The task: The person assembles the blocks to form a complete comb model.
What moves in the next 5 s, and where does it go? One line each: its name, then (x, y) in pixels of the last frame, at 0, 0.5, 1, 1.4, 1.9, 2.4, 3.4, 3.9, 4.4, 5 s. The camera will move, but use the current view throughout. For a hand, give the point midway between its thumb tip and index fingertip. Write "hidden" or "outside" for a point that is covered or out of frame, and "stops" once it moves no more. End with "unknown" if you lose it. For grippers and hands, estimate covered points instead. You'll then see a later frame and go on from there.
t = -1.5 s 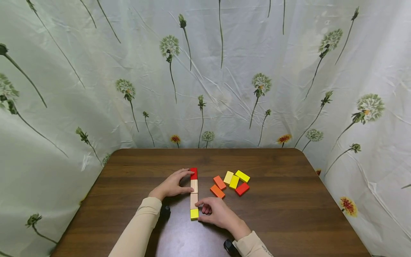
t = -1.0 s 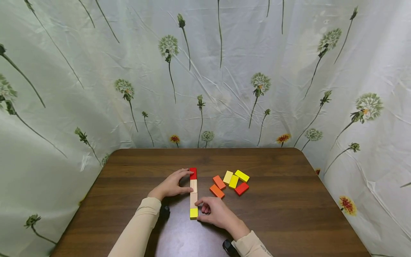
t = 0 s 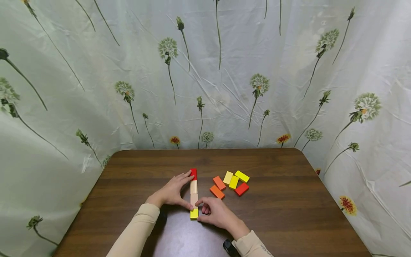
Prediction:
orange rectangular block: (217, 192) (217, 192) (217, 192) (217, 192) (217, 193) (216, 196) (214, 199) (211, 207) (205, 214) (203, 219)
right hand: (194, 216) (194, 216) (198, 213) (211, 201) (215, 200) (215, 203) (212, 202) (209, 210) (203, 217) (201, 223)

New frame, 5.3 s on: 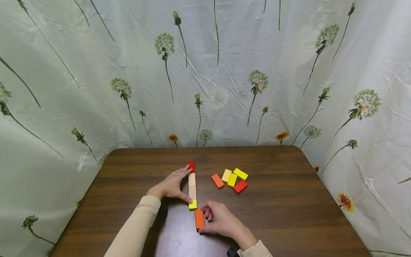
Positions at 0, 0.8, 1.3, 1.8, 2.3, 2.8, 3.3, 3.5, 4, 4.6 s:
right hand: (197, 224) (193, 225) (193, 225) (193, 223) (195, 222) (194, 222) (193, 222) (193, 222) (199, 212) (212, 189)

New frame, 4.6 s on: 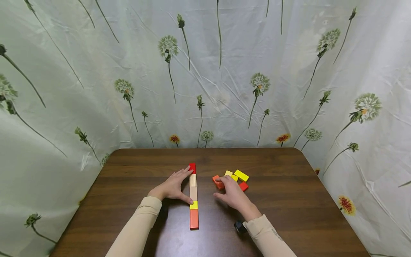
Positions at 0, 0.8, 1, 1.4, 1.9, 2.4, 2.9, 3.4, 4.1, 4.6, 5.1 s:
orange rectangular block: (218, 181) (217, 182) (216, 183) (216, 186) (215, 191) (215, 192) (216, 191) (215, 191) (215, 202) (207, 221) (202, 233)
right hand: (213, 190) (213, 190) (213, 192) (212, 197) (210, 204) (215, 197) (215, 194) (216, 195) (215, 206) (207, 224) (201, 238)

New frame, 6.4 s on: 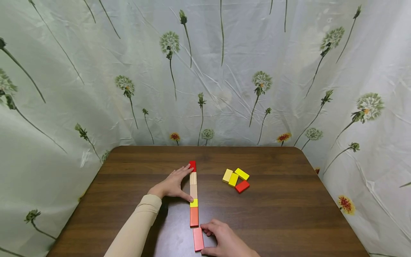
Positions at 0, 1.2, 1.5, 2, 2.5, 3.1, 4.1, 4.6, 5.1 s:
right hand: (198, 244) (194, 242) (194, 242) (193, 241) (194, 242) (194, 243) (198, 232) (226, 187) (228, 176)

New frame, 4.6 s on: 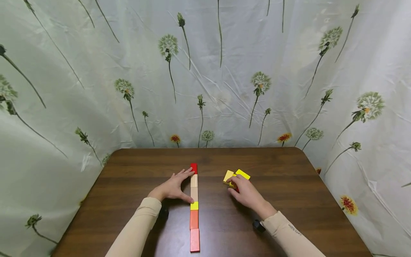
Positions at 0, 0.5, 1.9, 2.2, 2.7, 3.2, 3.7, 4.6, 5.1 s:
pale yellow rectangular block: (229, 176) (228, 178) (219, 171) (217, 170) (212, 167) (206, 166) (204, 165) stops
right hand: (227, 189) (229, 177) (221, 172) (219, 172) (214, 169) (208, 168) (205, 166) (207, 167) (220, 167)

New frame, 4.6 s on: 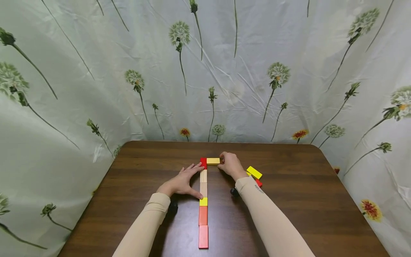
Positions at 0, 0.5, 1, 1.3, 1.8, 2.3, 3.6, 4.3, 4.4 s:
right hand: (217, 163) (230, 163) (242, 165) (246, 165) (254, 168) (255, 171) (259, 175) stops

